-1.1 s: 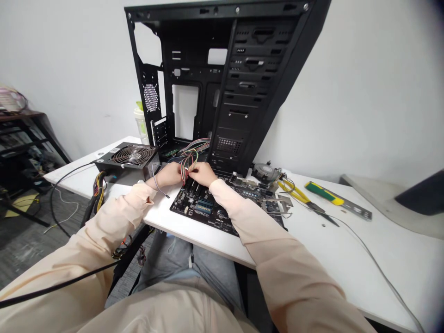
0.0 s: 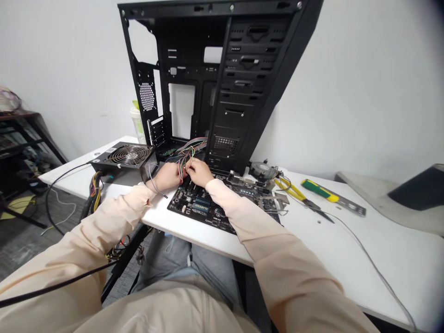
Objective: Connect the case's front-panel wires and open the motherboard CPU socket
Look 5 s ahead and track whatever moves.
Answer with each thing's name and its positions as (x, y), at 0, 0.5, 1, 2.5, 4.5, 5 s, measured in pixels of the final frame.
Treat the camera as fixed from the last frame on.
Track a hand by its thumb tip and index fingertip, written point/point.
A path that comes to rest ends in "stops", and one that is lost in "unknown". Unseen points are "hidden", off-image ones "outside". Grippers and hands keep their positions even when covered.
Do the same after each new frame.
left hand: (190, 172)/(186, 172) (183, 168)/(178, 173) (185, 176)/(178, 179) (184, 181)/(181, 180) unknown
right hand: (189, 168)/(185, 170) (188, 169)/(186, 169) (189, 169)/(188, 174) (183, 175)/(180, 179) (178, 181)/(179, 182) (179, 180)/(180, 182)

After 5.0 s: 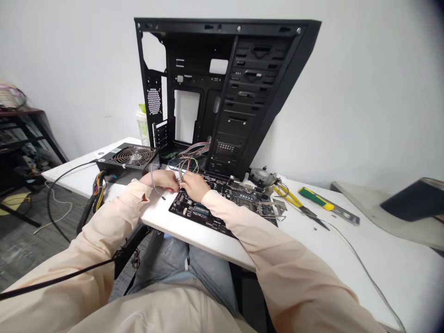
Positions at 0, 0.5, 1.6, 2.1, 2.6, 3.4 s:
left hand: (181, 190)/(180, 188) (181, 188)/(180, 186) (181, 188)/(181, 186) (180, 190)/(179, 189) (180, 191)/(179, 190) (177, 191)/(170, 194)

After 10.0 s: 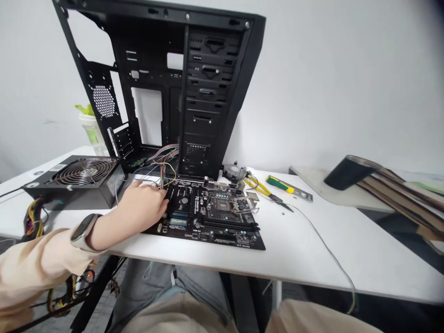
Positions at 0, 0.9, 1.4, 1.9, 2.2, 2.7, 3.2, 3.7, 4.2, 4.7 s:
left hand: (165, 198)/(160, 200) (167, 213)/(177, 207) (179, 198)/(177, 205) (180, 198)/(178, 204) (171, 223)/(187, 194) (163, 227)/(184, 197) (176, 195)/(177, 199) (181, 199)/(177, 201) (180, 199)/(179, 201) (180, 202)/(183, 200)

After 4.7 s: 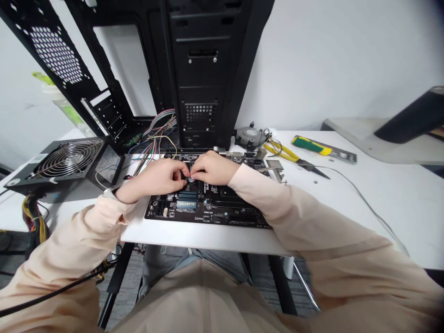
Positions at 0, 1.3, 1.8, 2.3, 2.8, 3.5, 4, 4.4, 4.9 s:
silver coin cell battery: (191, 179) (191, 179) (192, 180) (191, 180) hidden hidden (300, 56) hidden hidden
left hand: (184, 182)/(187, 180) (176, 176)/(188, 178) (175, 179)/(188, 179) (175, 181)/(186, 179) (176, 181)/(185, 182) (174, 178)/(184, 175) (184, 176)/(186, 175) (191, 180)/(192, 177) (238, 268)/(247, 239)
right hand: (192, 176)/(190, 180) (192, 176)/(189, 181) (193, 176)/(189, 181) (193, 180)/(190, 179) (190, 183)/(190, 182) (191, 181)/(190, 179) (276, 84)/(283, 76) (291, 160)/(291, 159) (283, 175)/(279, 173)

